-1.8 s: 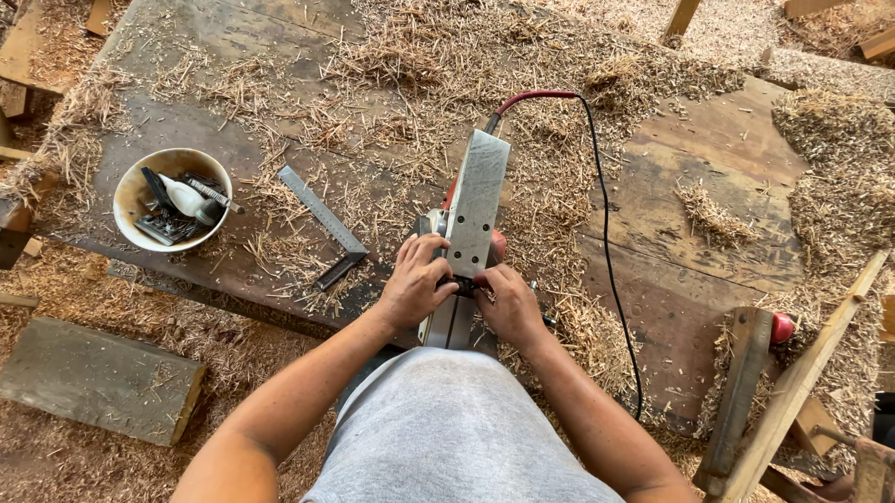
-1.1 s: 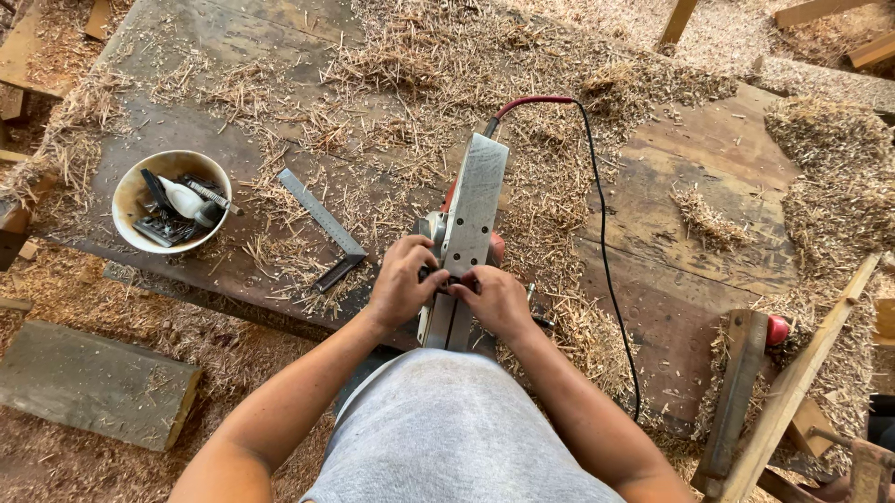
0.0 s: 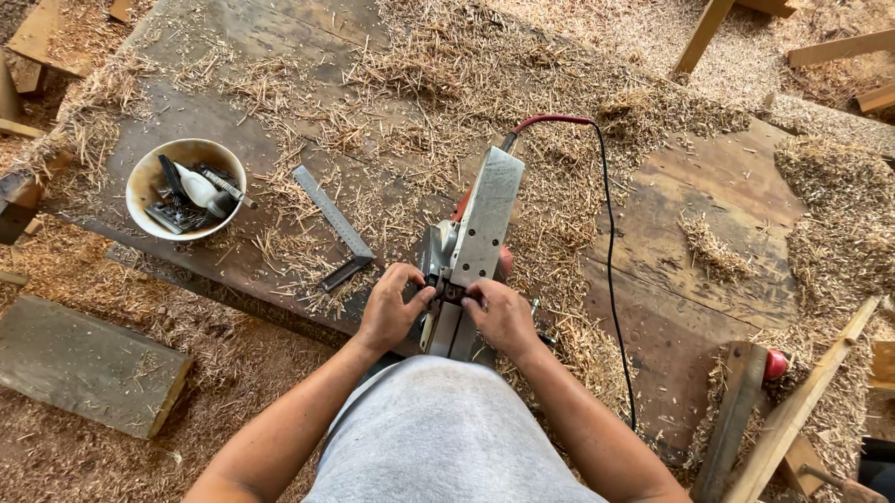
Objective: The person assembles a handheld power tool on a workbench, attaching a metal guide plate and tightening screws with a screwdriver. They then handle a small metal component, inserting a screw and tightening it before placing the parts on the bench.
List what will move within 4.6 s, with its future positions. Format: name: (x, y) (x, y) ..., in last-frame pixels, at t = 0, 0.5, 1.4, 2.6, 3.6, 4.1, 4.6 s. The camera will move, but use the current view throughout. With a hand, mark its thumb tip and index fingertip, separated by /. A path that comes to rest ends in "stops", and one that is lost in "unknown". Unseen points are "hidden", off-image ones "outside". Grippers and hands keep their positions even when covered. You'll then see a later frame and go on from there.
left hand: (432, 289)/(418, 283) (431, 290)/(419, 284) (430, 291)/(419, 284) (430, 295)/(419, 287) (426, 279)/(437, 280) (383, 270)/(386, 263) (387, 235)/(390, 228)
right hand: (466, 301)/(471, 291) (472, 301)/(471, 293) (466, 302)/(465, 296) (465, 303)/(470, 296) (483, 271)/(472, 267) (481, 282)/(475, 277) (500, 311)/(502, 305)

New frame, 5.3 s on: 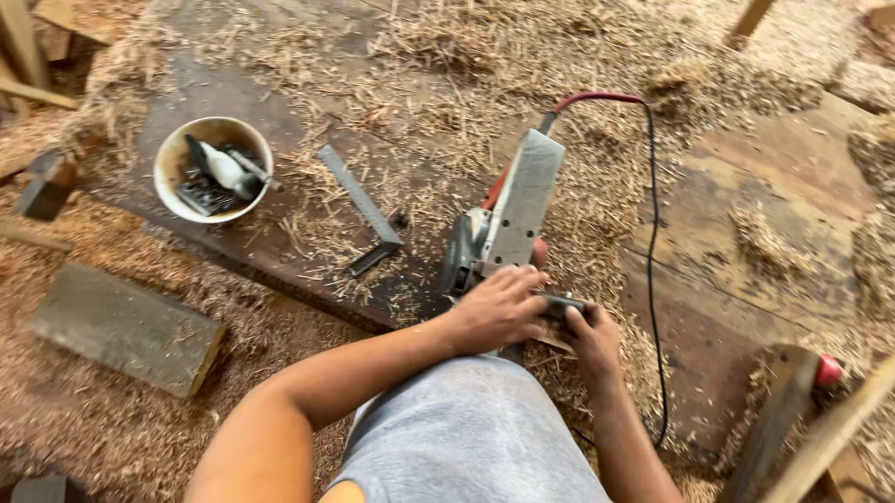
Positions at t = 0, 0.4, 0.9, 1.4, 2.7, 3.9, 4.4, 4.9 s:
dark metal blade clamp plate: (562, 306) (531, 299) (407, 231) (429, 225) stops
flat slotted planer blade: (559, 314) (536, 309) (519, 312) (492, 309) (378, 242) stops
left hand: (541, 332)/(543, 298) (524, 322)/(520, 299) (402, 228)/(401, 226) (487, 307)/(485, 280) (467, 276)/(476, 243) (491, 285)/(485, 276) stops
right hand: (570, 305)/(570, 299) (545, 299)/(540, 292) (535, 308)/(530, 294) (516, 305)/(513, 291) (522, 316)/(530, 299) (506, 293)/(513, 288) (503, 290)/(509, 283) (504, 291)/(509, 282)

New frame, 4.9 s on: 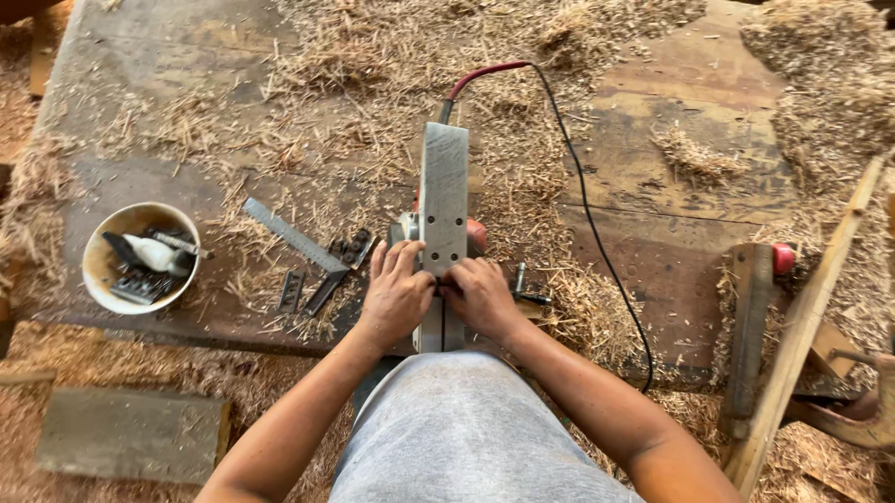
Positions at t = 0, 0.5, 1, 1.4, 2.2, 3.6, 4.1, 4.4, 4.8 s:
left hand: (429, 288)/(424, 282) (437, 287)/(429, 278) (437, 281)/(430, 271) (443, 272)/(436, 260) (434, 265)/(427, 250) unknown
right hand: (446, 291)/(448, 280) (454, 289)/(451, 278) (449, 284)/(454, 273) (457, 274)/(455, 267) (468, 267)/(467, 256) (452, 251)/(456, 244) (459, 251)/(459, 239) (459, 249)/(459, 237) (456, 251)/(462, 247)

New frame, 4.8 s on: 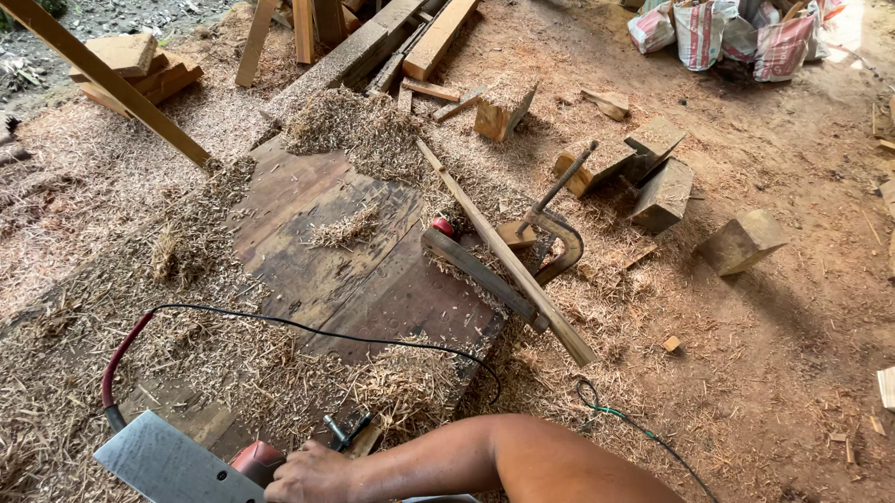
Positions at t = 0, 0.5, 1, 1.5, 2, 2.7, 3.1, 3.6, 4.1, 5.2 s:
right hand: outside/(282, 501) outside/(270, 502) outside/(271, 502) outside outside outside/(248, 500) outside outside/(230, 500) outside outside

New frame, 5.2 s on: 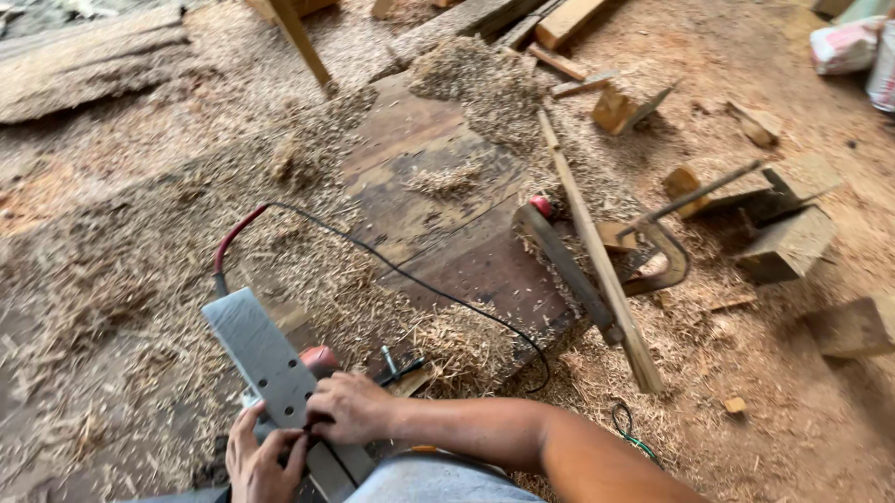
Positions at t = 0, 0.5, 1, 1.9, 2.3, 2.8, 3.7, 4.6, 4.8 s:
dark metal blade clamp plate: hidden (318, 445) (314, 451) (311, 456) (319, 453) (305, 477) (310, 456) (300, 466) (303, 466)
left hand: (306, 444)/(293, 436) (313, 461)/(294, 450) (306, 465)/(287, 464) (304, 470)/(292, 459) (302, 463)/(283, 465) (276, 474)/(300, 467) (278, 473)/(268, 484) (272, 475)/(262, 494) (274, 476)/(264, 495)
right hand: (316, 432)/(316, 423) (333, 433)/(327, 426) (325, 441)/(320, 430) (326, 441)/(319, 434) (333, 442)/(332, 428) (299, 468)/(300, 456) (323, 444)/(320, 432) (311, 457)/(316, 443) (315, 457)/(322, 441)

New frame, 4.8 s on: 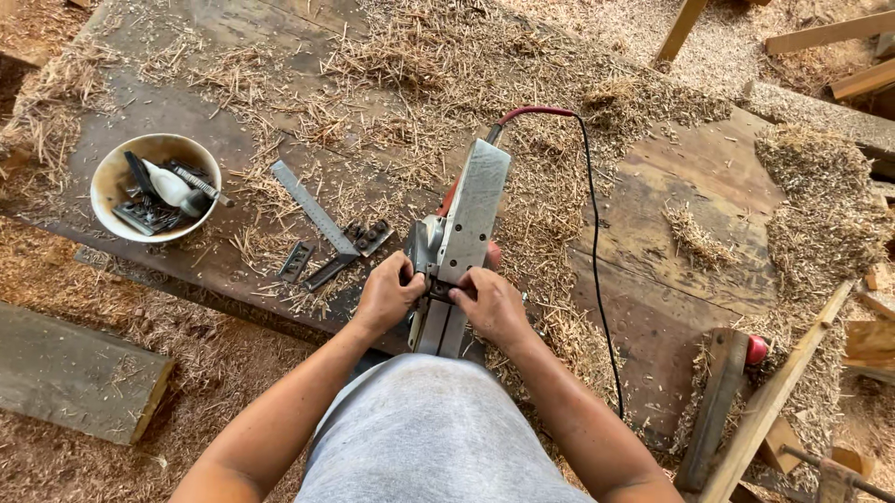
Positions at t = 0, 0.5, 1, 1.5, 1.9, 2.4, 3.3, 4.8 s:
dark metal blade clamp plate: (441, 291) (443, 285) (463, 293) (516, 301) (550, 313) (558, 319) hidden (407, 204)
flat slotted planer blade: hidden hidden (460, 300) (510, 307) (536, 324) (541, 337) (545, 357) (301, 253)
left hand: (420, 275)/(404, 277) (423, 273)/(409, 274) (438, 286)/(429, 290) (489, 308)/(482, 308) (532, 346)/(517, 316) (534, 333)/(519, 328) (547, 273)/(558, 269) (135, 190)/(115, 127)
right hand: (454, 294)/(465, 290) (455, 291)/(459, 281) (485, 285)/(491, 291) (526, 306)/(523, 307) (545, 322)/(544, 325) (558, 333)/(554, 324) (568, 353)/(563, 343) (299, 262)/(314, 249)

